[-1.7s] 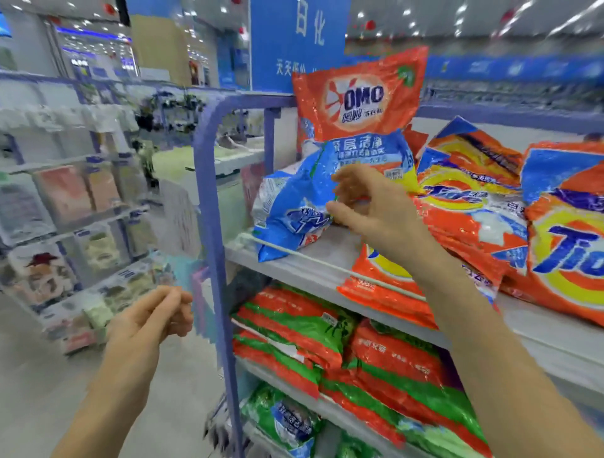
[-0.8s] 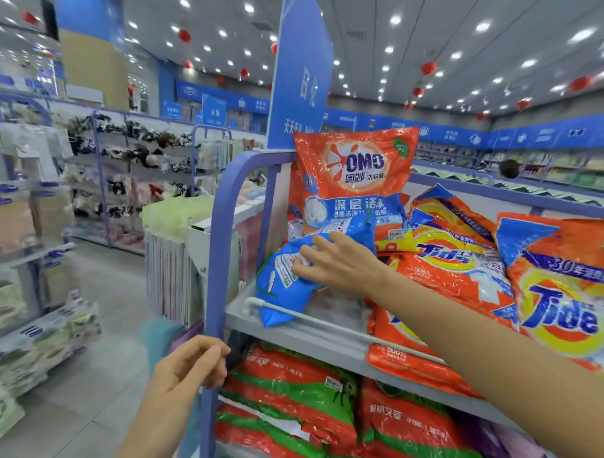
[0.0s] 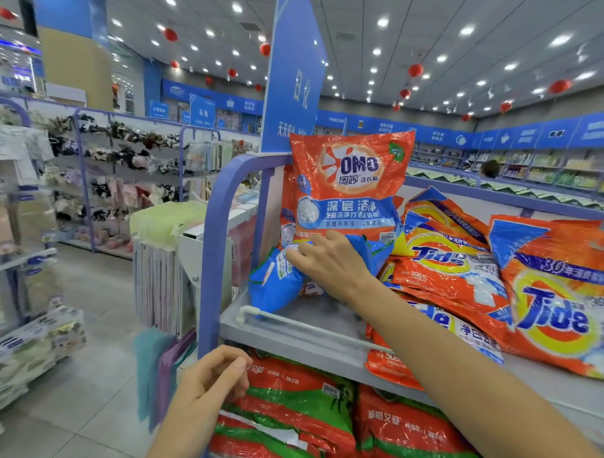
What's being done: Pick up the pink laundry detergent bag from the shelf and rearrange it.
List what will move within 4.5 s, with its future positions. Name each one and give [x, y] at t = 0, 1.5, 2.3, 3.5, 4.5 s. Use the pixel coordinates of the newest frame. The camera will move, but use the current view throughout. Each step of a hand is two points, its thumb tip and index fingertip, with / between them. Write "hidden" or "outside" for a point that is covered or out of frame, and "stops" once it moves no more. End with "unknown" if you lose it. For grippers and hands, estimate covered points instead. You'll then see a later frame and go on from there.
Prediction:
blue Diao laundry detergent bag: [302, 269] [532, 249] [531, 262] outside hidden
orange OMO laundry detergent bag: [349, 192] [349, 192] [302, 309] hidden hidden
left hand: [240, 361]/[251, 371] [498, 240]/[491, 233] [514, 251]/[471, 240] outside unknown
right hand: [323, 264]/[312, 265] outside/[581, 234] [599, 212]/[593, 212] outside unknown

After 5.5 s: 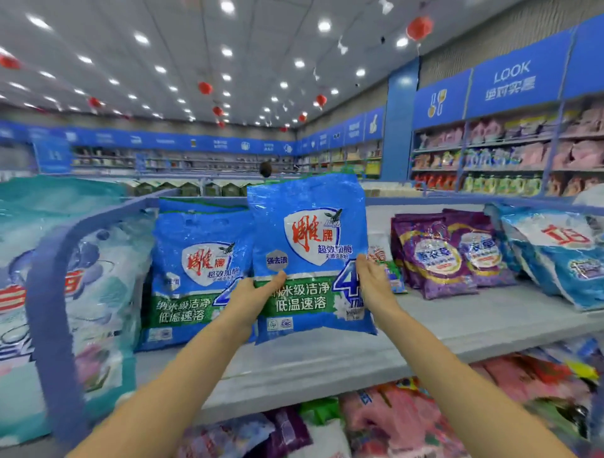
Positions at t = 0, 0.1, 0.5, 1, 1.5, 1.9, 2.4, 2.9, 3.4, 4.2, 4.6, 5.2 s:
blue Diao laundry detergent bag: [311, 257] [306, 258] [305, 272] [309, 273] [323, 279] hidden hidden hidden hidden hidden hidden hidden
left hand: [285, 273]/[280, 278] [282, 273]/[274, 276] [260, 281]/[258, 290] [260, 280]/[254, 286] [12, 439]/[31, 418] unknown
right hand: [360, 253]/[347, 268] [348, 253]/[337, 267] [318, 270]/[316, 278] [337, 258]/[343, 254] [310, 298]/[301, 321] outside unknown

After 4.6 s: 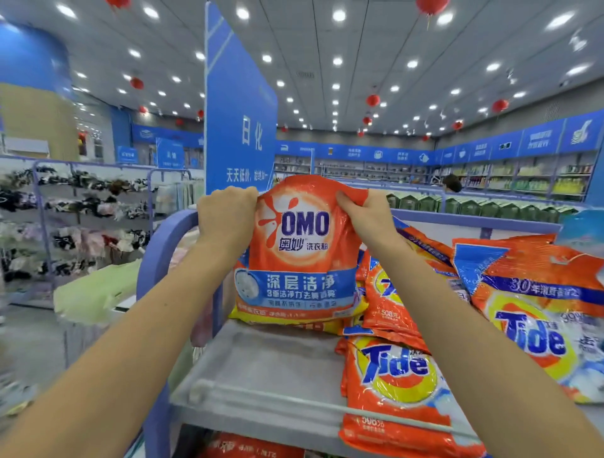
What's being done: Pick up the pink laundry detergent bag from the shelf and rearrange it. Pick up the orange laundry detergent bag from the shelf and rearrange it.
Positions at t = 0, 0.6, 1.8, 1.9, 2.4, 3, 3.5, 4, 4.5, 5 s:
orange OMO laundry detergent bag: [300, 252] [295, 284] [291, 277] [288, 277] [281, 275] [281, 275] [281, 275] hidden hidden hidden
left hand: [250, 193]/[245, 197] [311, 293]/[302, 253] [313, 312]/[300, 260] [313, 312]/[300, 259] [319, 319]/[305, 275] outside outside outside outside outside
right hand: [334, 188]/[338, 213] [332, 227]/[334, 235] [369, 225]/[369, 223] [385, 234]/[383, 232] [563, 304]/[549, 300] outside outside outside outside unknown

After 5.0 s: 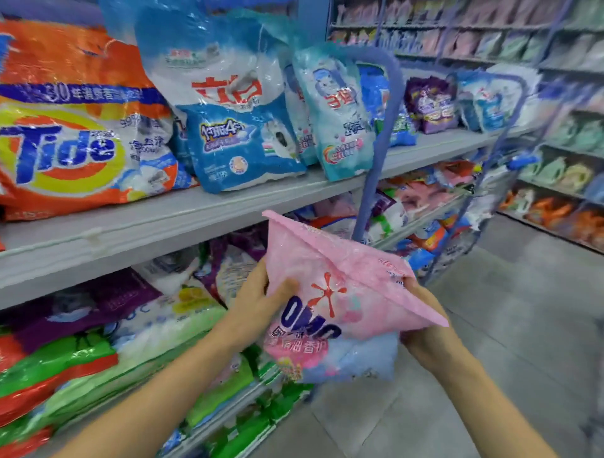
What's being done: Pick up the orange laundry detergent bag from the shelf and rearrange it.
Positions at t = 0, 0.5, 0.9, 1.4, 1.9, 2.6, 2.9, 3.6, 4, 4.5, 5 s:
pink OMO laundry detergent bag: [335, 304] [490, 270] [563, 236] [573, 185] [602, 169] outside [590, 125] [563, 81] [529, 73] [507, 65] [502, 69]
left hand: [306, 277]/[295, 257] [445, 217]/[440, 230] [520, 187]/[514, 202] [552, 149]/[545, 161] [582, 130]/[575, 145] [592, 113]/[579, 128] [574, 103]/[556, 119] [562, 93]/[538, 100] [531, 83]/[519, 85] [514, 73]/[502, 75] [508, 75]/[497, 77]
right hand: [400, 275]/[376, 278] [602, 241]/[530, 241] outside outside outside outside outside [582, 46]/[577, 48] [549, 53]/[543, 57] [503, 99]/[505, 99] [481, 113]/[476, 104]

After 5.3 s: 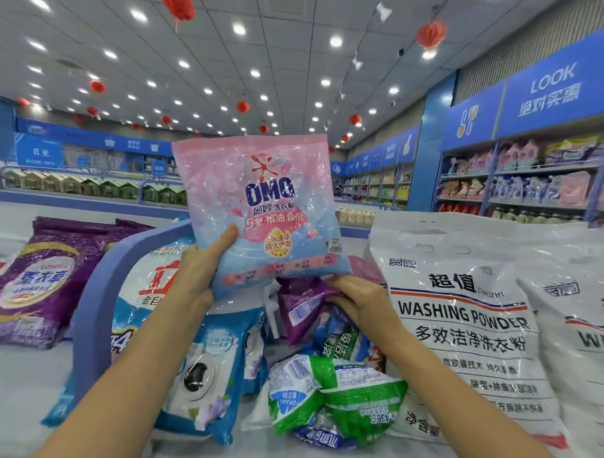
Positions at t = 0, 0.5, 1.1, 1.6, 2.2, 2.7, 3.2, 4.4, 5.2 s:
pink OMO laundry detergent bag: [264, 212] [285, 209] [312, 268] [341, 284] stops
purple lavender laundry detergent bag: [307, 304] [434, 250] [451, 249] [415, 258] [377, 303] [365, 301] [368, 346] [209, 414] outside
left hand: [239, 227]/[236, 232] [265, 222]/[264, 229] [317, 287]/[282, 262] [353, 283]/[336, 279] [328, 222]/[331, 244] [381, 195]/[362, 219] [405, 237]/[384, 248] outside/[150, 445] outside
right hand: [329, 297]/[328, 282] [480, 253]/[467, 258] [490, 264]/[470, 253] [444, 281]/[427, 269] [405, 348]/[393, 347] [410, 343]/[413, 323] [389, 318]/[399, 294] [255, 303]/[254, 299] [14, 228]/[59, 220]

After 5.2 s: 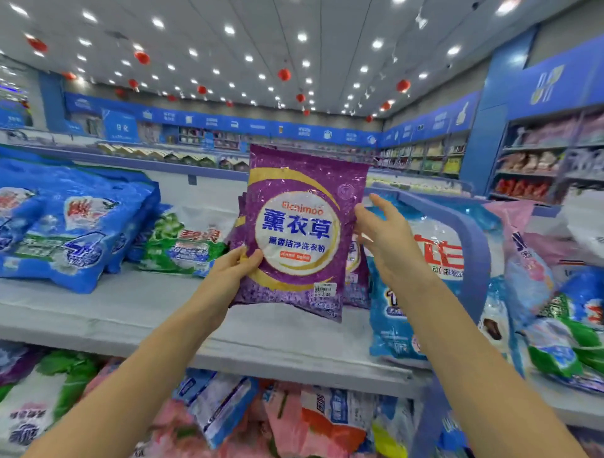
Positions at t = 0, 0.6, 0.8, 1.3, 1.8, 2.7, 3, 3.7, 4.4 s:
purple lavender laundry detergent bag: [297, 231] [324, 258] [324, 265] [332, 262] [329, 267] stops
green and white Ariel detergent bag: [568, 348] [568, 348] [568, 348] [568, 348] [568, 348] [568, 348] [578, 348] [591, 351] outside
left hand: [262, 251]/[266, 247] [311, 270]/[303, 268] [312, 277]/[301, 272] [319, 277]/[313, 265] [307, 244]/[292, 223] [595, 343]/[588, 328] [578, 388]/[552, 354] [586, 285]/outside outside/[565, 326]
right hand: [350, 206]/[355, 198] [366, 277]/[361, 263] [357, 310]/[350, 293] [325, 306]/[338, 275] [322, 287]/[331, 254] outside outside outside outside

